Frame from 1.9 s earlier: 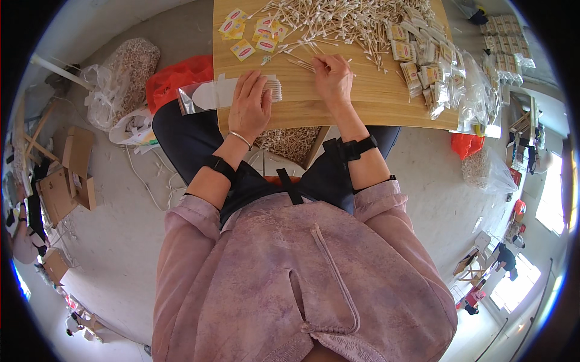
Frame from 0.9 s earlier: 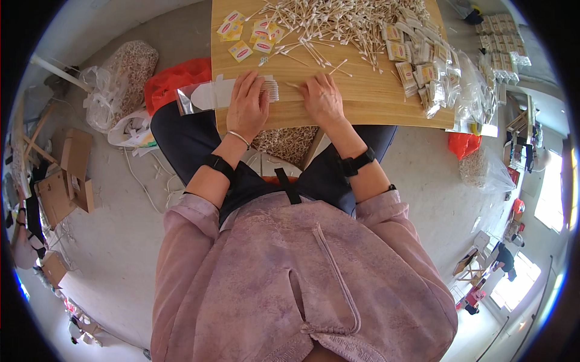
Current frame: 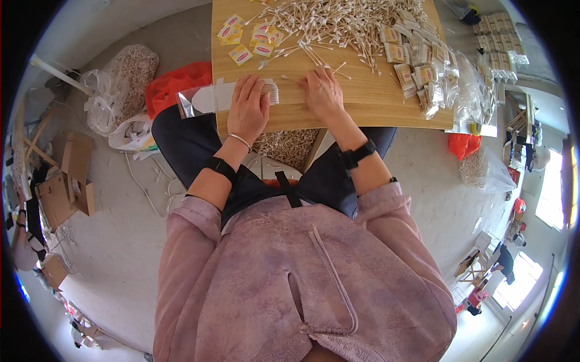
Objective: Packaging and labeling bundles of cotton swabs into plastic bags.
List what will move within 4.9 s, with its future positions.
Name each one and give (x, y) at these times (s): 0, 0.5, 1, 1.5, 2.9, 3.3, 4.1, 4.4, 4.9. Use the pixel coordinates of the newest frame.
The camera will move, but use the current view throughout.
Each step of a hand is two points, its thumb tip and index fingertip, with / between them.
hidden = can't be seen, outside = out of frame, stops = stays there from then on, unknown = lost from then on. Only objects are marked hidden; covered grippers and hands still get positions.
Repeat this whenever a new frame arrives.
single cotton swab: hidden hidden (287, 52) (260, 73) (260, 73) hidden hidden hidden hidden
left hand: (266, 96)/(262, 82) (266, 90)/(263, 77) (266, 94)/(263, 80) (266, 96)/(261, 78) (251, 93)/(234, 69) (250, 94)/(237, 69) (251, 93)/(248, 74) (249, 93)/(241, 72) (243, 90)/(234, 69)
right hand: (302, 85)/(305, 81) (302, 123)/(302, 121) (290, 71)/(286, 62) (275, 79)/(274, 71) (274, 73)/(274, 69) (276, 77)/(276, 73) (278, 55)/(279, 51) (275, 49)/(277, 44) (275, 81)/(273, 76)

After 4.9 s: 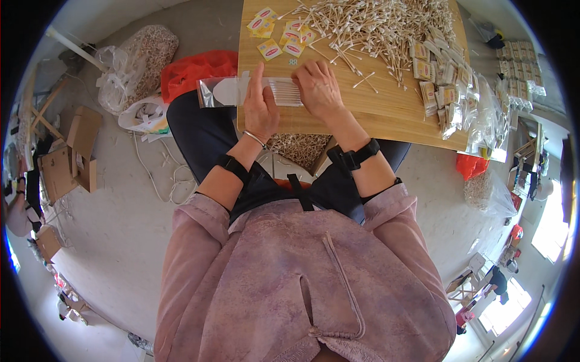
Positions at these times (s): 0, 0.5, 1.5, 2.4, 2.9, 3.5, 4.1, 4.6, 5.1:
single cotton swab: (321, 53) (321, 53) (321, 53) (321, 53) (318, 57) (303, 81) hidden hidden hidden
single cotton swab: hidden hidden hidden hidden hidden (339, 66) (287, 72) hidden hidden
right hand: (300, 83)/(298, 77) (297, 84)/(300, 66) (293, 81)/(290, 76) (295, 94)/(288, 80) (324, 63)/(328, 60) (311, 82)/(307, 73) (308, 76)/(305, 68) (309, 83)/(310, 67) (310, 77)/(302, 62)

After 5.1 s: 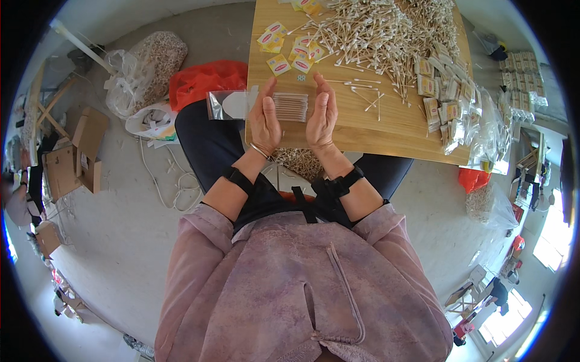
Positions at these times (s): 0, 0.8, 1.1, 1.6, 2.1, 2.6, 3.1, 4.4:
bundle of aligned cotton swabs: (290, 107) (286, 106) (285, 105) (283, 105) (283, 103) (275, 100) (293, 100) (283, 102)
left hand: (267, 98)/(272, 80) (262, 94)/(270, 77) (263, 93)/(272, 77) (262, 92)/(272, 76) (283, 130)/(282, 115) (288, 132)/(283, 113) (304, 131)/(297, 114) (290, 129)/(289, 113)
right hand: (318, 92)/(310, 76) (289, 125)/(307, 89) (284, 120)/(300, 84) (276, 124)/(295, 89) (281, 123)/(296, 87) (281, 119)/(289, 85) (295, 118)/(304, 87) (285, 120)/(295, 88)

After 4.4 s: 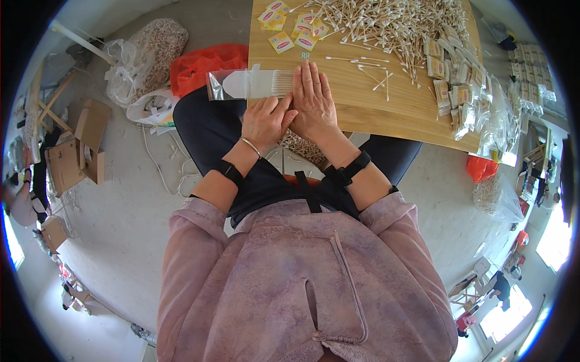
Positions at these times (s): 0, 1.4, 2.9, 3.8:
left hand: (294, 111)/(293, 94) (277, 95)/(270, 77) (297, 111)/(288, 89) (299, 106)/(288, 83)

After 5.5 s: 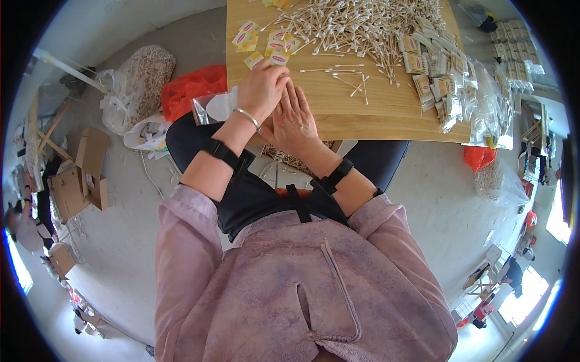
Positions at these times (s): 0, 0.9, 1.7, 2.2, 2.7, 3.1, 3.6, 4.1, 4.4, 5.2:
bundle of aligned cotton swabs: hidden (266, 103) (264, 103) (266, 103) (266, 104) (265, 104) (264, 105) (255, 104) (252, 104) (243, 105)
small clear plastic bag: (212, 108) (212, 108) (212, 108) (212, 108) (212, 108) (212, 108) (212, 108) (224, 109) stops
left hand: (286, 77)/(286, 73) (255, 92)/(255, 92) (248, 96)/(250, 76) (251, 95)/(253, 77) (249, 96)/(257, 80) (246, 92)/(254, 79) (255, 99)/(253, 77) (229, 119)/(228, 89) (231, 119)/(229, 90) (234, 120)/(231, 88)

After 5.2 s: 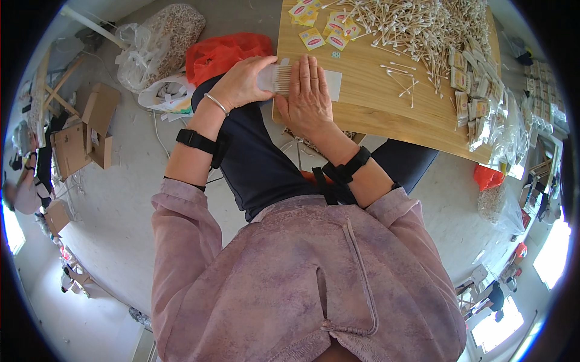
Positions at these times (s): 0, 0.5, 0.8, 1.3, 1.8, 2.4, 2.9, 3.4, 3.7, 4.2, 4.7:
bundle of aligned cotton swabs: (285, 79) (285, 78) (284, 78) (282, 79) (284, 77) (282, 77) (279, 78) (278, 78) (278, 78) (278, 78) (270, 78)
small clear plastic bag: (266, 78) (264, 80) (264, 79) (262, 78) (251, 75) (253, 74) (262, 79) (269, 78) (267, 81) (269, 79) (263, 80)
left hand: (271, 93)/(275, 59) (270, 95)/(274, 58) (271, 95)/(274, 58) (266, 75)/(259, 57) (275, 86)/(267, 87) (276, 84)/(267, 86) (251, 63)/(253, 55) (264, 62)/(268, 63) (277, 65)/(272, 66) (267, 62)/(271, 66) (253, 65)/(270, 68)

